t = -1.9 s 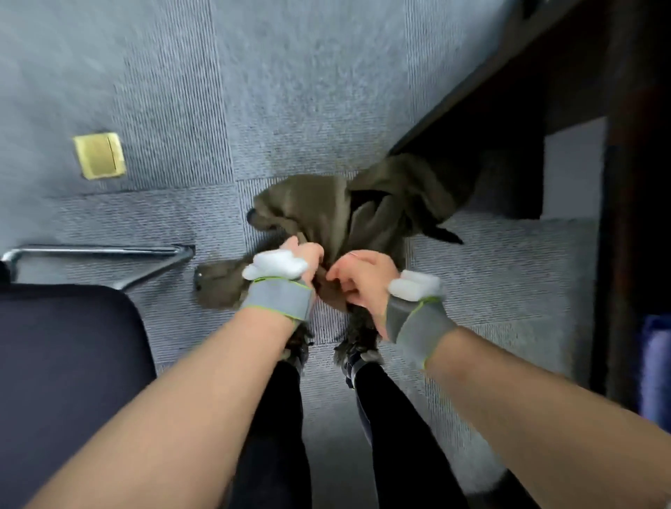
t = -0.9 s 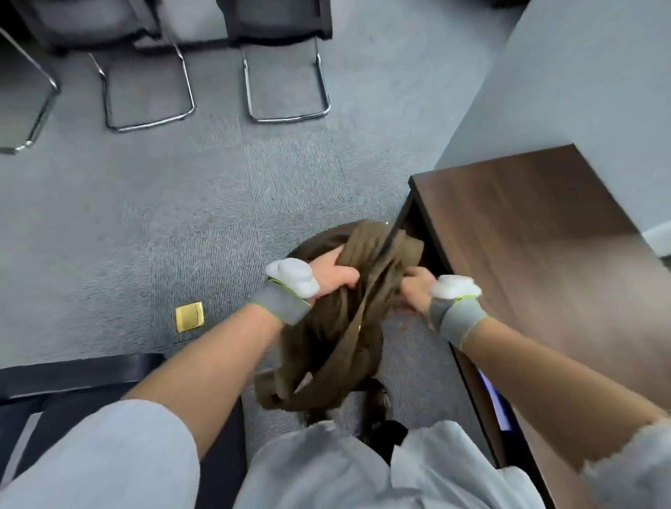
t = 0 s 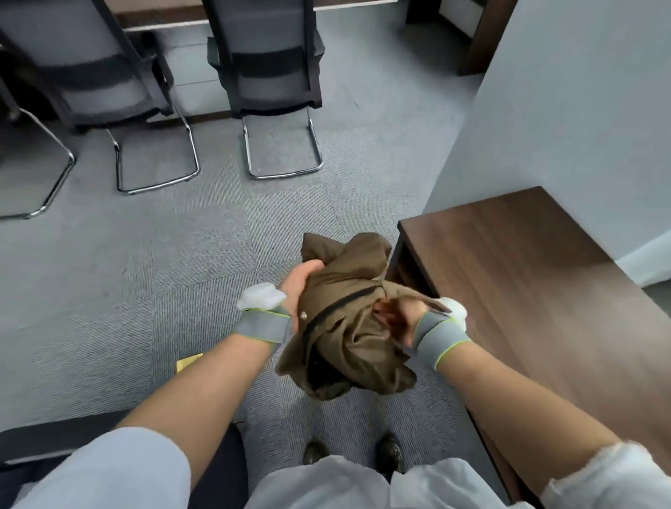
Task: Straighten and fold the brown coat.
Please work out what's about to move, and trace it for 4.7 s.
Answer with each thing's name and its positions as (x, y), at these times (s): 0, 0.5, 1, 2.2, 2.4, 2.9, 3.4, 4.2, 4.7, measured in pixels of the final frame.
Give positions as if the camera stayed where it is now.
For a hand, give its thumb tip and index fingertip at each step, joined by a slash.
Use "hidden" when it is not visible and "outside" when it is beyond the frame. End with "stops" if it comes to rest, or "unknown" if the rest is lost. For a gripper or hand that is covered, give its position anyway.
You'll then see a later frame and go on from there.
brown coat: (344, 320) (346, 350) (380, 303) (562, 322) (533, 322) (525, 303) (585, 400) (612, 457) (645, 391)
left hand: (329, 265)/(328, 279) (359, 314)/(349, 256) (370, 194)/(390, 186) outside (623, 370)/(627, 358) (546, 400)/(597, 380) outside outside (595, 394)/(603, 401)
right hand: (385, 292)/(371, 296) (373, 278)/(370, 278) (399, 269)/(398, 270) outside outside/(665, 471) (594, 479)/outside outside outside outside

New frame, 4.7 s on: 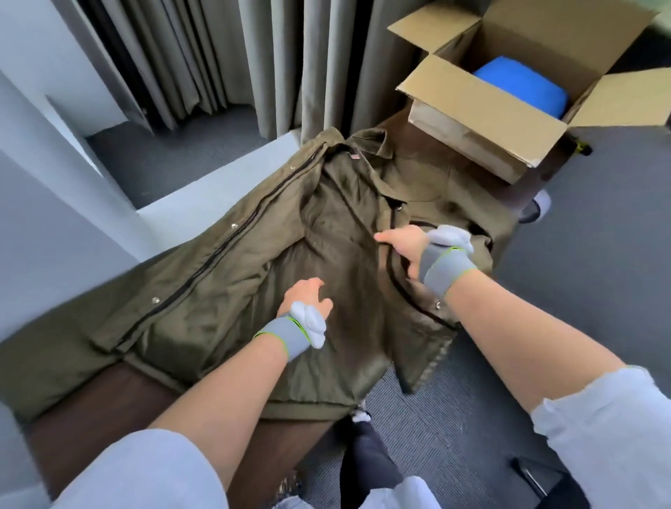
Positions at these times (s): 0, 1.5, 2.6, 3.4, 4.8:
brown coat: (315, 273) (259, 299) (205, 357) (208, 355) (215, 352)
left hand: (322, 300)/(318, 288) (159, 390)/(197, 374) (163, 438)/(148, 451) (167, 464)/(153, 481) (179, 471)/(162, 493)
right hand: (366, 231)/(371, 245) (227, 419)/(235, 412) (184, 496)/(177, 507) (176, 479)/(182, 487) (194, 462)/(203, 475)

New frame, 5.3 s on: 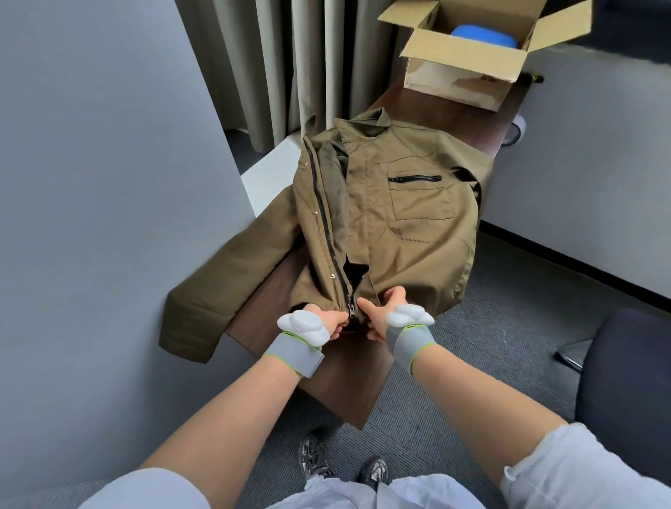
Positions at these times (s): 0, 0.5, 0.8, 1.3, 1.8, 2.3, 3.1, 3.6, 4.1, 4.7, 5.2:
brown coat: (359, 222) (349, 232) (342, 251) (327, 258) (337, 263) (342, 250) (341, 265) (349, 266) (347, 265) (334, 281) (343, 285)
left hand: (343, 318)/(341, 324) (331, 329)/(321, 341) (321, 364)/(318, 372) (340, 301)/(315, 318) (334, 315)/(324, 320) (351, 271)/(328, 285) (341, 256)/(335, 259) (348, 248)/(339, 250) (344, 256)/(339, 254) (328, 221)/(322, 224) (339, 198)/(333, 200)
right hand: (359, 299)/(380, 296) (342, 310)/(346, 308) (342, 292)/(347, 292) (332, 271)/(340, 271) (338, 250)/(346, 252) (328, 230)/(347, 235) (345, 255)/(353, 255) (378, 246)/(383, 254) (333, 291)/(354, 278) (316, 252)/(351, 255) (329, 238)/(344, 245)

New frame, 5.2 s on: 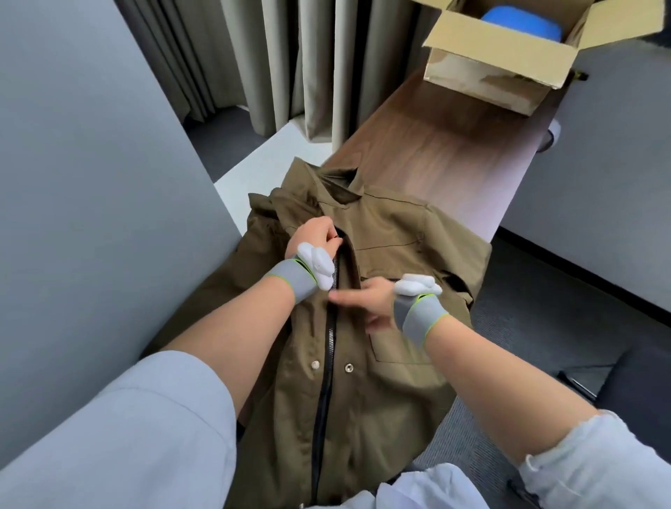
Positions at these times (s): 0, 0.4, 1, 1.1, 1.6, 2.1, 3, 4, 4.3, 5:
brown coat: (338, 346) (349, 331) (351, 295) (352, 291) (343, 296) (343, 295) (339, 294) (332, 329) (333, 329) (337, 331)
left hand: (340, 235)/(332, 241) (337, 207)/(336, 209) (346, 173)/(341, 175) (346, 175)/(341, 177) (325, 225)/(310, 239) (327, 238)/(310, 241) (335, 223)/(326, 240) (305, 346)/(298, 356) (318, 338)/(309, 344) (347, 318)/(327, 319)
right hand: (324, 290)/(342, 293) (338, 265)/(342, 266) (350, 197)/(349, 199) (349, 186)/(353, 197) (336, 222)/(343, 226) (341, 238)/(343, 238) (326, 231)/(346, 231) (329, 361)/(327, 367) (329, 344)/(339, 356) (326, 324)/(346, 324)

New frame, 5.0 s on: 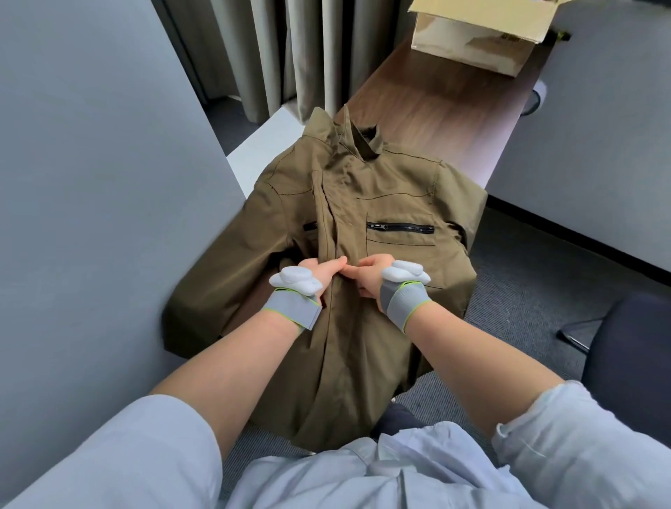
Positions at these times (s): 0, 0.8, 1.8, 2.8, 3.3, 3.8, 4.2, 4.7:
brown coat: (344, 273) (329, 298) (327, 311) (330, 306) (336, 293) (360, 274) (408, 228) (392, 205)
left hand: (352, 255)/(333, 267) (302, 395)/(297, 389) (306, 427)/(322, 407) (308, 361)/(313, 363) (323, 262)/(312, 248) (373, 245)/(349, 233) (391, 208)/(369, 194) (374, 175)/(339, 163)
right hand: (333, 265)/(352, 265) (330, 399)/(338, 400) (313, 408)/(326, 398) (366, 376)/(366, 391) (418, 294)/(439, 292) (452, 248)/(460, 257) (474, 169)/(492, 149) (409, 159)/(420, 145)

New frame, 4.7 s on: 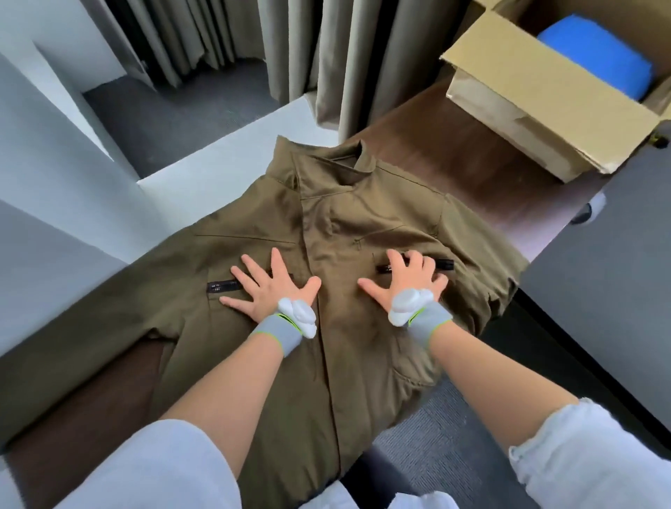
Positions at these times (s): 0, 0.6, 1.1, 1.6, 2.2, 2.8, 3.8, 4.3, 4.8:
brown coat: (320, 325) (368, 289) (369, 269) (372, 258) (373, 282) (349, 296) (425, 256) (393, 297) (368, 292)
left hand: (312, 275)/(275, 243) (374, 198)/(357, 177) (314, 131)/(295, 126) (293, 128)/(280, 137) (349, 178)/(320, 158) (495, 227)/(482, 197) (503, 206)/(483, 190) (449, 204)/(426, 201) (348, 269)/(371, 276)
right hand: (365, 270)/(392, 248) (427, 189)/(441, 164) (372, 130)/(380, 138) (360, 114)/(363, 120) (361, 157)/(359, 132) (542, 243)/(555, 255) (600, 182)/(574, 193) unknown

